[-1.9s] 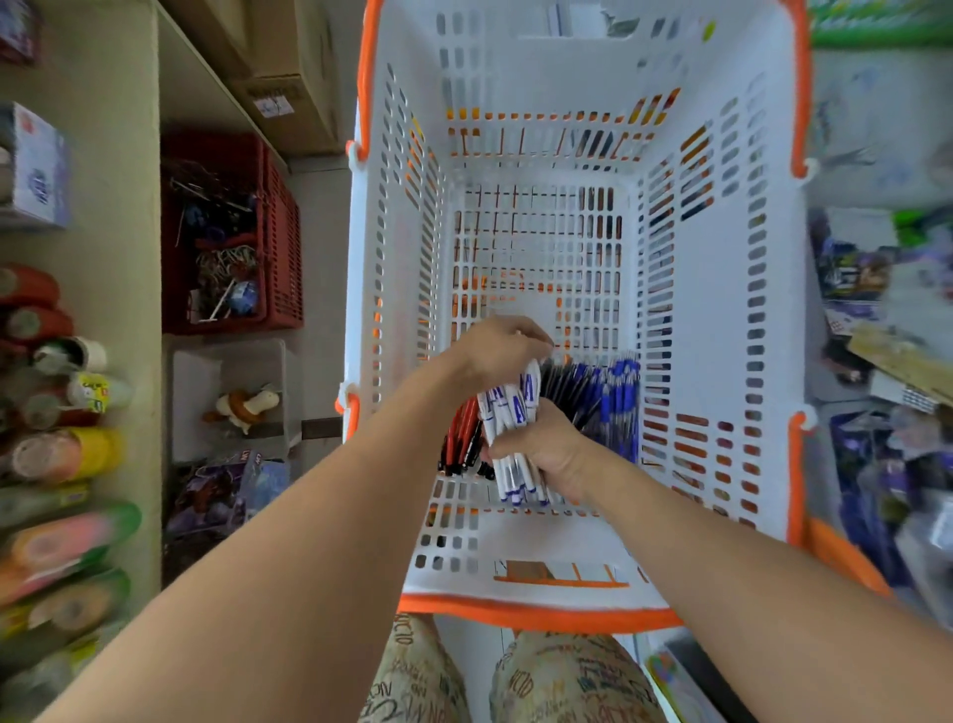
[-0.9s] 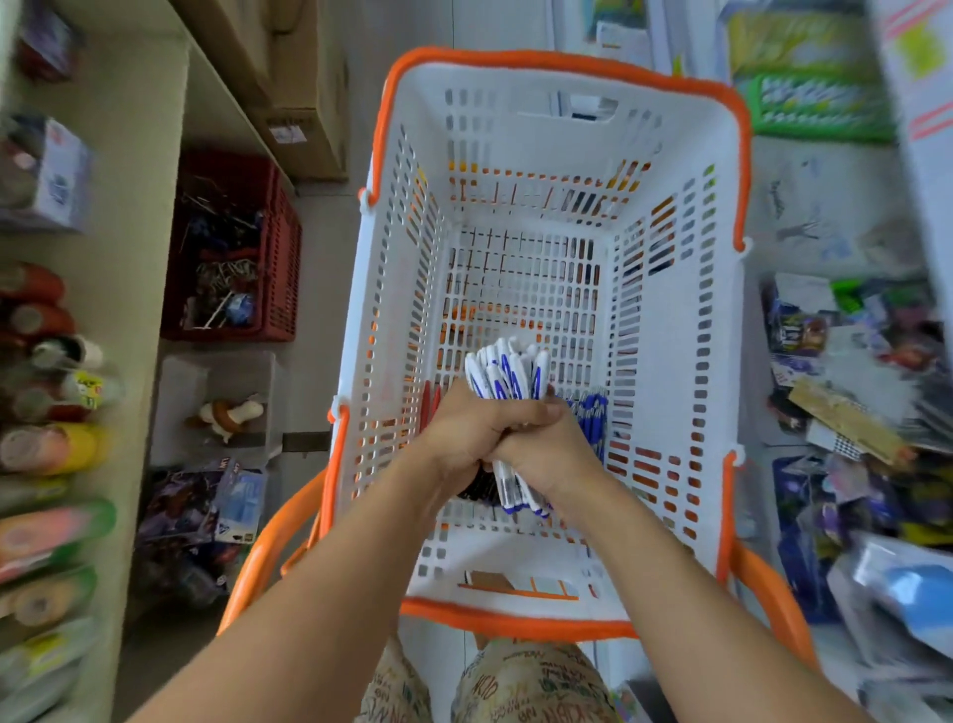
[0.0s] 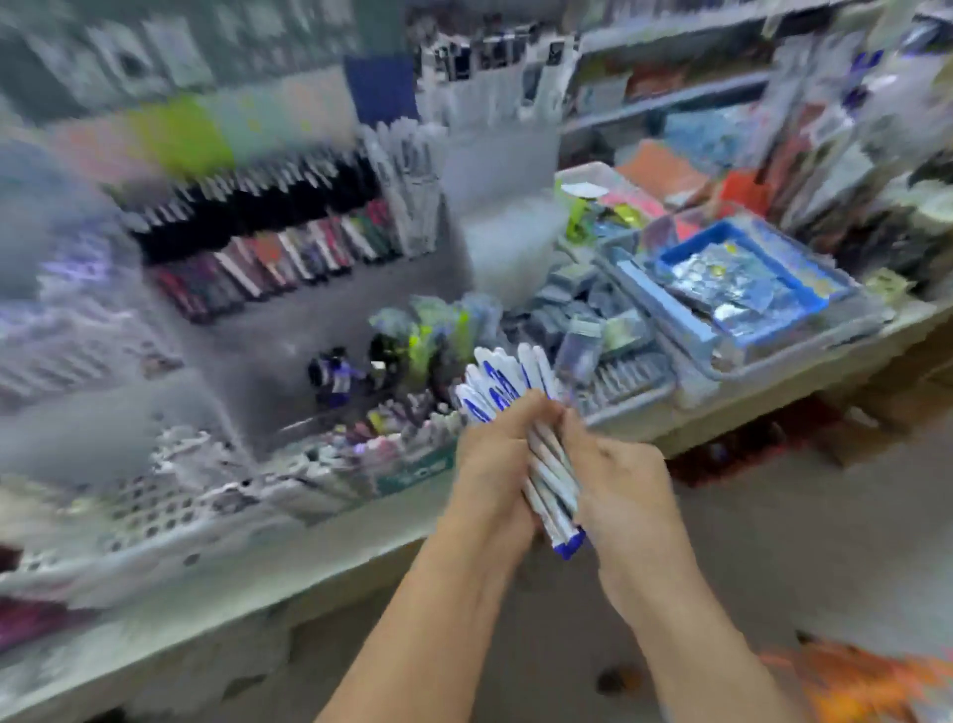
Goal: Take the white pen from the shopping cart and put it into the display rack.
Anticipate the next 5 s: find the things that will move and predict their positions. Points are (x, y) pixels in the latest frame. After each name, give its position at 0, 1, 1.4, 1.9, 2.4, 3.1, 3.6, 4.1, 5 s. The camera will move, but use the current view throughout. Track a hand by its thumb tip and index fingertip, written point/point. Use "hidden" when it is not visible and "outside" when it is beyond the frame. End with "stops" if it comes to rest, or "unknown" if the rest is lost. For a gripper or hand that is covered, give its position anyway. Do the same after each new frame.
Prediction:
bunch of white pens with blue tips: (526, 440) (190, 382) (202, 354) (155, 346) (174, 366) (185, 374) (148, 351) (165, 359) (177, 375)
white pen with blue clip: hidden hidden (205, 306) (185, 252) (218, 296) (131, 303) stops
white pen with blue clip: hidden hidden hidden hidden hidden hidden (175, 309) (243, 222) hidden
left hand: (564, 415)/(564, 422) (215, 338)/(219, 332) (219, 314)/(226, 310) (198, 319)/(179, 310) (203, 336)/(201, 326) (215, 351)/(218, 336) (175, 296)/(188, 298) (192, 317)/(190, 314) (220, 351)/(203, 331)
right hand: (554, 407)/(533, 461) (182, 294)/(199, 323) (187, 276)/(192, 290) (213, 230)/(208, 234) (223, 294)/(234, 290) (176, 289)/(176, 313) (164, 235)/(163, 257) (282, 168)/(275, 175) (145, 296)/(170, 315)

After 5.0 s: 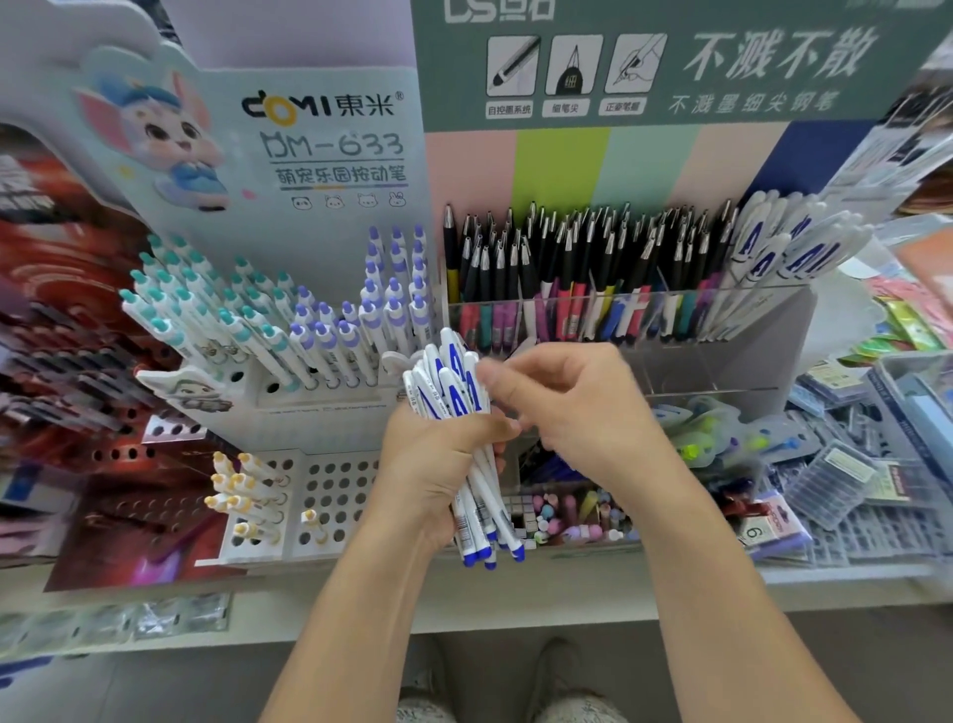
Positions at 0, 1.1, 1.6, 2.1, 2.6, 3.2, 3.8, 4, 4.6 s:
bunch of white pens with blue tips: (465, 444) (396, 454) (399, 453) (440, 464) (467, 462) (434, 455) (413, 455) (427, 456) (466, 460)
white pen with blue clip: hidden (502, 383) (490, 380) (474, 366) hidden hidden (500, 398) stops
white pen with blue clip: hidden hidden hidden hidden hidden (494, 408) (498, 374) (504, 380) (504, 380)
left hand: (513, 428)/(503, 401) (429, 441)/(437, 413) (433, 427)/(440, 404) (471, 447)/(477, 427) (507, 443)/(506, 415) (466, 416)/(460, 407) (448, 419)/(440, 412) (462, 422)/(451, 416) (507, 405)/(511, 398)
right hand: (480, 365)/(487, 384) (530, 344)/(540, 322) (509, 358)/(517, 338) (476, 382)/(481, 348) (503, 360)/(497, 379) (518, 331)/(500, 343) (526, 344)/(518, 339) (532, 339)/(531, 329) (486, 357)/(492, 372)

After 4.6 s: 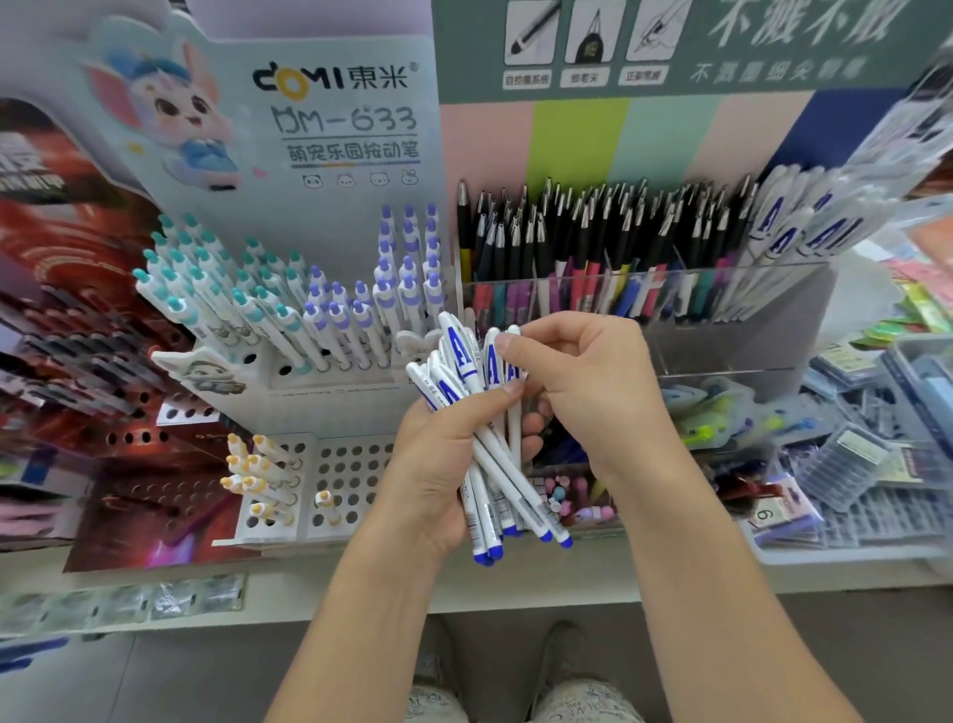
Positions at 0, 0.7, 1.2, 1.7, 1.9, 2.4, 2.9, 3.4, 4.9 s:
bunch of white pens with blue tips: (482, 438) (448, 429) (449, 433) (468, 442) (470, 449) (446, 448) (432, 446) (432, 435) (467, 443)
white pen with blue clip: (514, 395) (524, 347) (510, 351) hidden hidden hidden hidden hidden hidden
white pen with blue clip: hidden hidden hidden hidden hidden (466, 412) (548, 319) (506, 339) hidden
left hand: (524, 383)/(527, 377) (494, 386)/(465, 383) (500, 390)/(471, 387) (537, 407)/(514, 387) (530, 418)/(512, 382) (508, 407)/(500, 389) (481, 410)/(464, 393) (480, 396)/(463, 381) (533, 420)/(520, 395)
right hand: (502, 335)/(507, 351) (551, 322)/(545, 322) (533, 307)/(537, 300) (479, 360)/(485, 368) (447, 375)/(487, 393) (462, 356)/(467, 387) (607, 283)/(597, 284) (500, 341)/(502, 348) (484, 358)/(485, 333)

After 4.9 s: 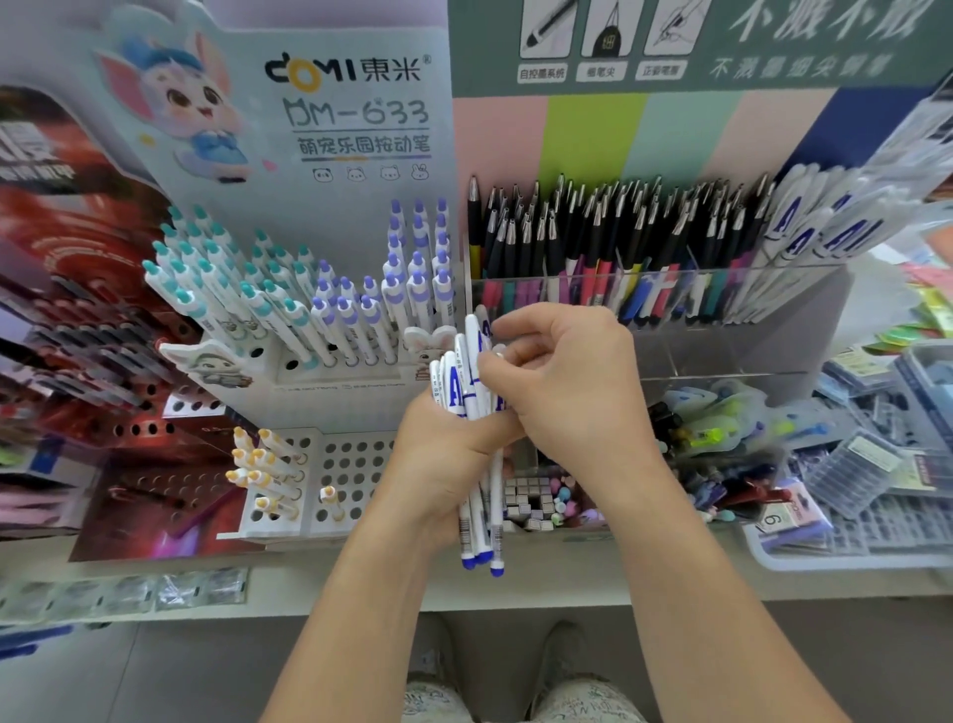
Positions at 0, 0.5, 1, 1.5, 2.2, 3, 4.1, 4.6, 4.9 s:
bunch of white pens with blue tips: (474, 441) (455, 436) (440, 431) (471, 433) (453, 435) (459, 435) (447, 432) (448, 426) (446, 422)
white pen with blue clip: (496, 455) (550, 349) (516, 361) hidden hidden hidden hidden hidden hidden
white pen with blue clip: hidden hidden hidden (486, 390) (578, 311) (520, 348) hidden hidden hidden
white pen with blue clip: hidden hidden hidden hidden hidden hidden (592, 323) (507, 355) hidden
left hand: (540, 419)/(528, 394) (504, 375)/(504, 377) (491, 400)/(479, 383) (545, 406)/(518, 383) (504, 364)/(492, 378) (511, 377)/(504, 369) (484, 362)/(486, 357) (487, 361)/(483, 353) (486, 354)/(480, 349)
right hand: (492, 356)/(494, 331) (614, 268)/(605, 256) (520, 338)/(524, 324) (467, 330)/(479, 320) (618, 267)/(604, 262) (534, 342)/(523, 329) (670, 251)/(672, 244) (517, 342)/(515, 325) (520, 348)/(507, 333)

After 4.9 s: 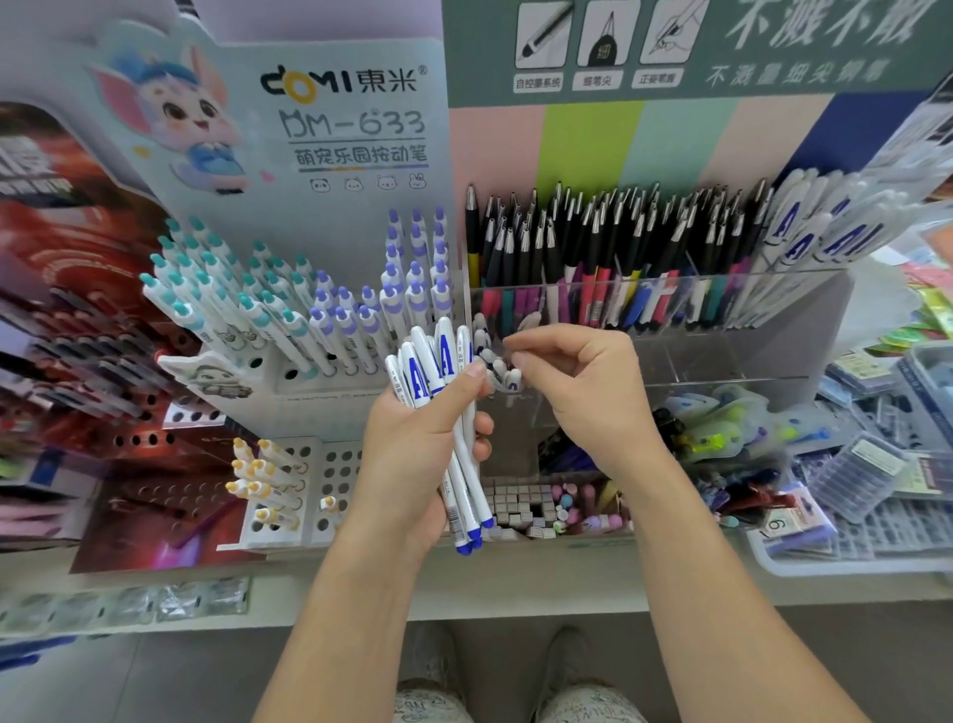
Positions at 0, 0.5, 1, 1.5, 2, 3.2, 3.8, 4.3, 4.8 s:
bunch of white pens with blue tips: (447, 432) (490, 437) (443, 425) (446, 423) (479, 427) (460, 428) (491, 435) (455, 422) (463, 419)
white pen with blue clip: hidden (511, 385) (589, 289) (515, 356) hidden hidden hidden hidden hidden
white pen with blue clip: hidden hidden hidden hidden (506, 378) (510, 354) hidden hidden hidden
white pen with blue clip: hidden hidden hidden hidden hidden hidden (541, 398) (547, 344) hidden
left hand: (486, 364)/(481, 358) (544, 367)/(543, 367) (476, 356)/(472, 357) (477, 350)/(475, 349) (528, 359)/(539, 355) (461, 317)/(479, 354) (525, 341)/(542, 367) (472, 323)/(478, 346) (468, 328)/(478, 339)
right hand: (520, 356)/(508, 341) (518, 329)/(510, 337) (672, 235)/(657, 223) (516, 349)/(512, 332) (525, 322)/(516, 323) (519, 350)/(514, 335) (567, 306)/(548, 327) (557, 317)/(554, 317) (523, 340)/(510, 353)

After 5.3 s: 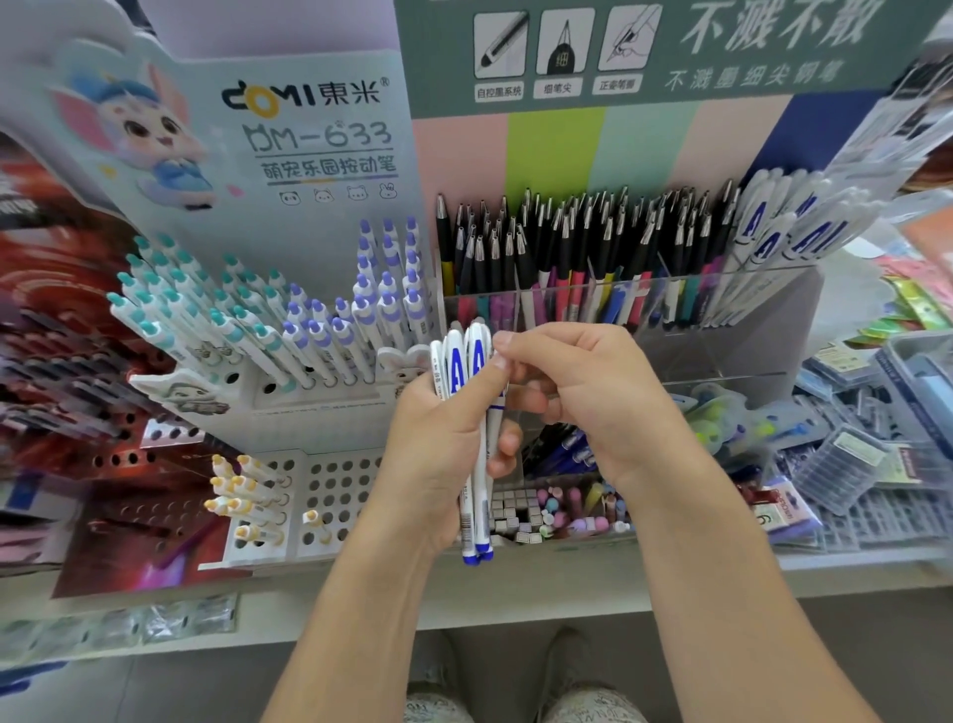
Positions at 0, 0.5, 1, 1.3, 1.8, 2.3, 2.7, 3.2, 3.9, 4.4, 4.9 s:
bunch of white pens with blue tips: (469, 438) (426, 413) (430, 424) (443, 419) (481, 425) (429, 424) (447, 422) (480, 439) (420, 448) (425, 453) (445, 439)
white pen with blue clip: (496, 410) (598, 293) (501, 369) hidden hidden hidden hidden hidden hidden hidden hidden
white pen with blue clip: hidden hidden hidden hidden (516, 381) (560, 328) (499, 364) hidden hidden hidden hidden
white pen with blue clip: hidden hidden hidden hidden hidden hidden hidden (505, 401) (569, 302) (523, 350) hidden
left hand: (506, 355)/(518, 369) (443, 328)/(463, 323) (427, 327)/(459, 329) (449, 335)/(450, 345) (503, 330)/(527, 353) (424, 324)/(450, 334) (438, 329)/(445, 340) (512, 336)/(518, 354) (414, 340)/(430, 367) (395, 356)/(431, 373) (445, 338)/(463, 347)
right hand: (497, 340)/(495, 369) (708, 229)/(698, 241) (498, 348)/(496, 346) (510, 337)/(496, 353) (524, 314)/(508, 338) (598, 288)/(581, 281) (490, 350)/(499, 366) (518, 323)/(501, 348) (632, 279)/(630, 275) (537, 335)/(532, 311) (531, 333)/(513, 319)

